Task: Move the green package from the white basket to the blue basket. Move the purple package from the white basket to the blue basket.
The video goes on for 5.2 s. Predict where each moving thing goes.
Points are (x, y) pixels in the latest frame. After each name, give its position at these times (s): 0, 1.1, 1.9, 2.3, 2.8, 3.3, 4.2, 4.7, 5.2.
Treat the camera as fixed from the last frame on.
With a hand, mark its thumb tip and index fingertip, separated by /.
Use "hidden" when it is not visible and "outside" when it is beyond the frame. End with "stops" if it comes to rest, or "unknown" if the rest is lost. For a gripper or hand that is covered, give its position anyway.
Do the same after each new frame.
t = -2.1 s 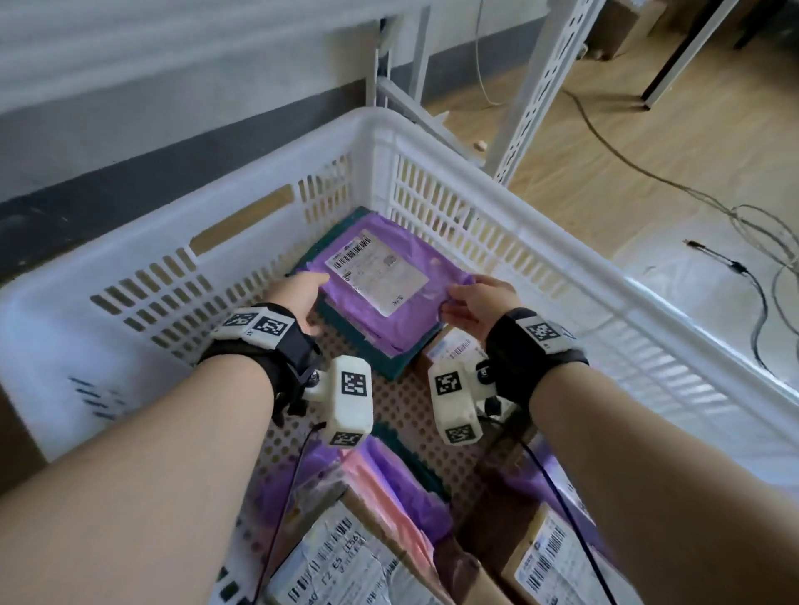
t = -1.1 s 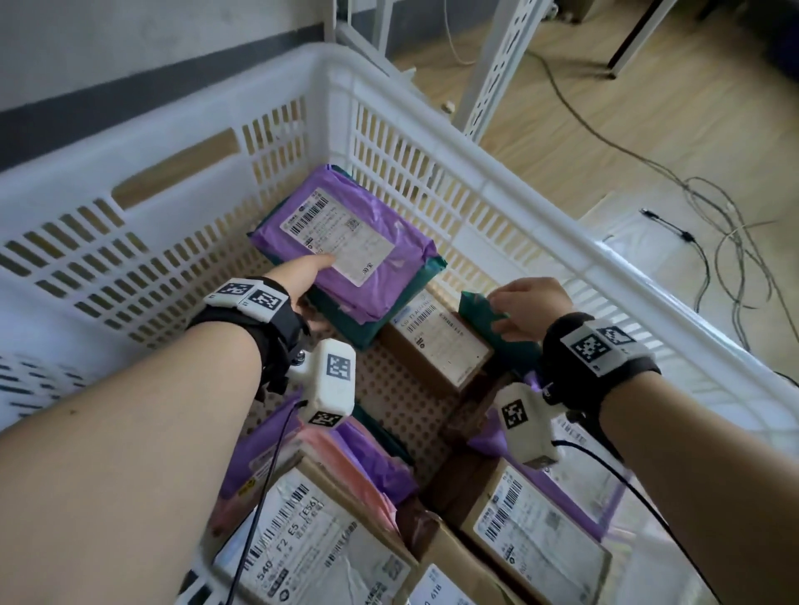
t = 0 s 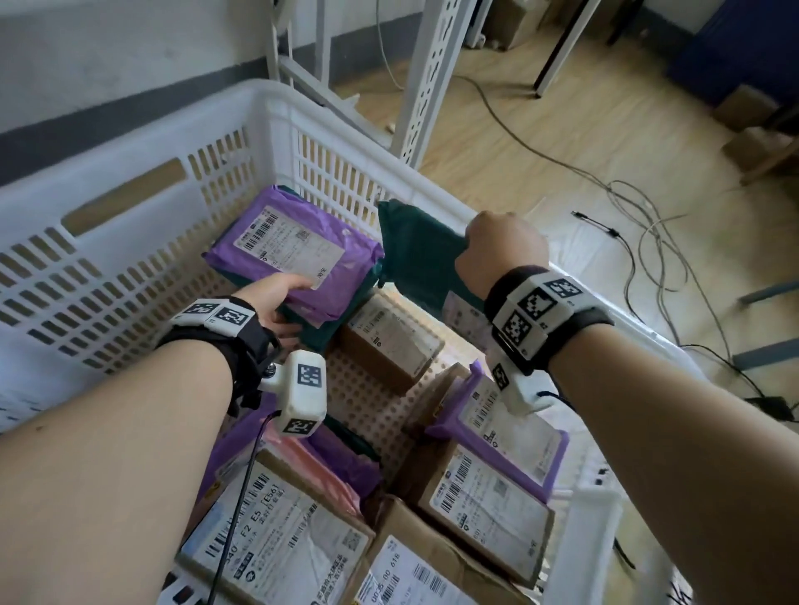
large green mailer package: (431, 268) (450, 331) (459, 537) (449, 535) (469, 504) stops
small cardboard box: (390, 339) (390, 339) (390, 339) (390, 339) (390, 339) (390, 339) (376, 352) (385, 391) (372, 368)
small green mailer package: (318, 327) (316, 346) (316, 346) (316, 346) (316, 346) (316, 346) (310, 331) (304, 328) (299, 324)
left hand: (317, 282)/(296, 297) (383, 268)/(377, 281) (481, 449)/(465, 446) (471, 443)/(443, 432) (385, 293)/(370, 309) (296, 257)/(280, 277) (303, 262)/(265, 277) (293, 256)/(263, 276) (290, 251)/(265, 282)
right hand: (478, 249)/(472, 254) (521, 280)/(519, 286) (505, 429)/(520, 392) (507, 410)/(517, 393) (508, 354)/(502, 329) (457, 304)/(456, 277) (351, 333)/(389, 287) (371, 342)/(411, 348) (366, 310)/(390, 321)

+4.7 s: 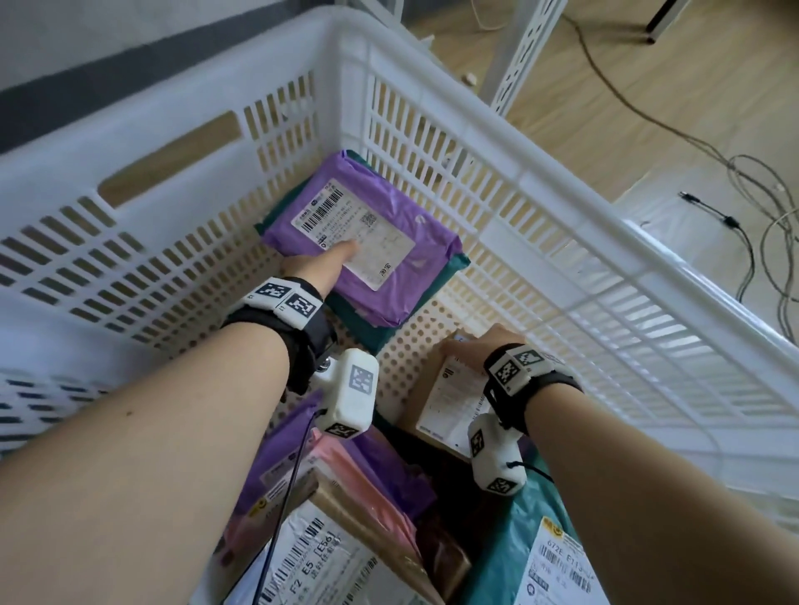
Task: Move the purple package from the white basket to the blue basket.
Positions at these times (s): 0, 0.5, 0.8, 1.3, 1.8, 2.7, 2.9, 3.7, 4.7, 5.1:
purple mailer package: (361, 237) (360, 237) (350, 237) (350, 237) (326, 304) (347, 248) (353, 246) (457, 334) (462, 426) (474, 416)
small cardboard box: (447, 399) (442, 384) (413, 405) (217, 405) hidden hidden (210, 376) (210, 376) (288, 378) (288, 391)
small green mailer package: (365, 324) (363, 326) (308, 319) (308, 319) (324, 230) (382, 327) (393, 323) (434, 435) (402, 399) (400, 409)
left hand: (357, 238)/(319, 253) (356, 234)/(320, 260) (267, 212)/(243, 228) (229, 248)/(226, 257) (315, 290)/(303, 299) (359, 240)/(327, 275) (351, 243)/(339, 277) (459, 334)/(420, 330) (309, 334)/(284, 317) (294, 419)/(274, 374)
right hand: (436, 343)/(479, 351) (441, 314)/(467, 327) (423, 297)/(449, 316) (243, 315)/(271, 335) (364, 290)/(375, 251) (385, 235)/(408, 234) (360, 235)/(400, 253) (467, 324)/(476, 354) (430, 360)/(436, 332) (408, 333)/(412, 305)

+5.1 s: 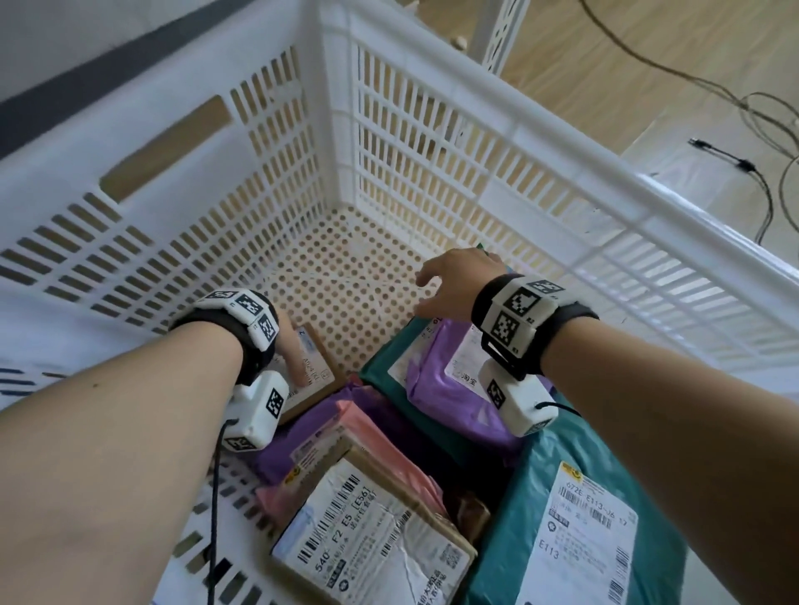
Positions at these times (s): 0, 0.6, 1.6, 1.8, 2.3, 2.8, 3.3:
small cardboard box: (303, 368) (314, 358) (405, 289) (389, 304) stops
left hand: (312, 394)/(290, 356) (351, 333)/(320, 308) (401, 276)/(360, 247) (376, 277)/(343, 263) (130, 496)/(77, 556) unknown
right hand: (415, 303)/(417, 277) (427, 284)/(426, 273) (522, 249)/(501, 241) (546, 265)/(517, 255) (612, 441)/(578, 419) outside (47, 518)/(33, 577)

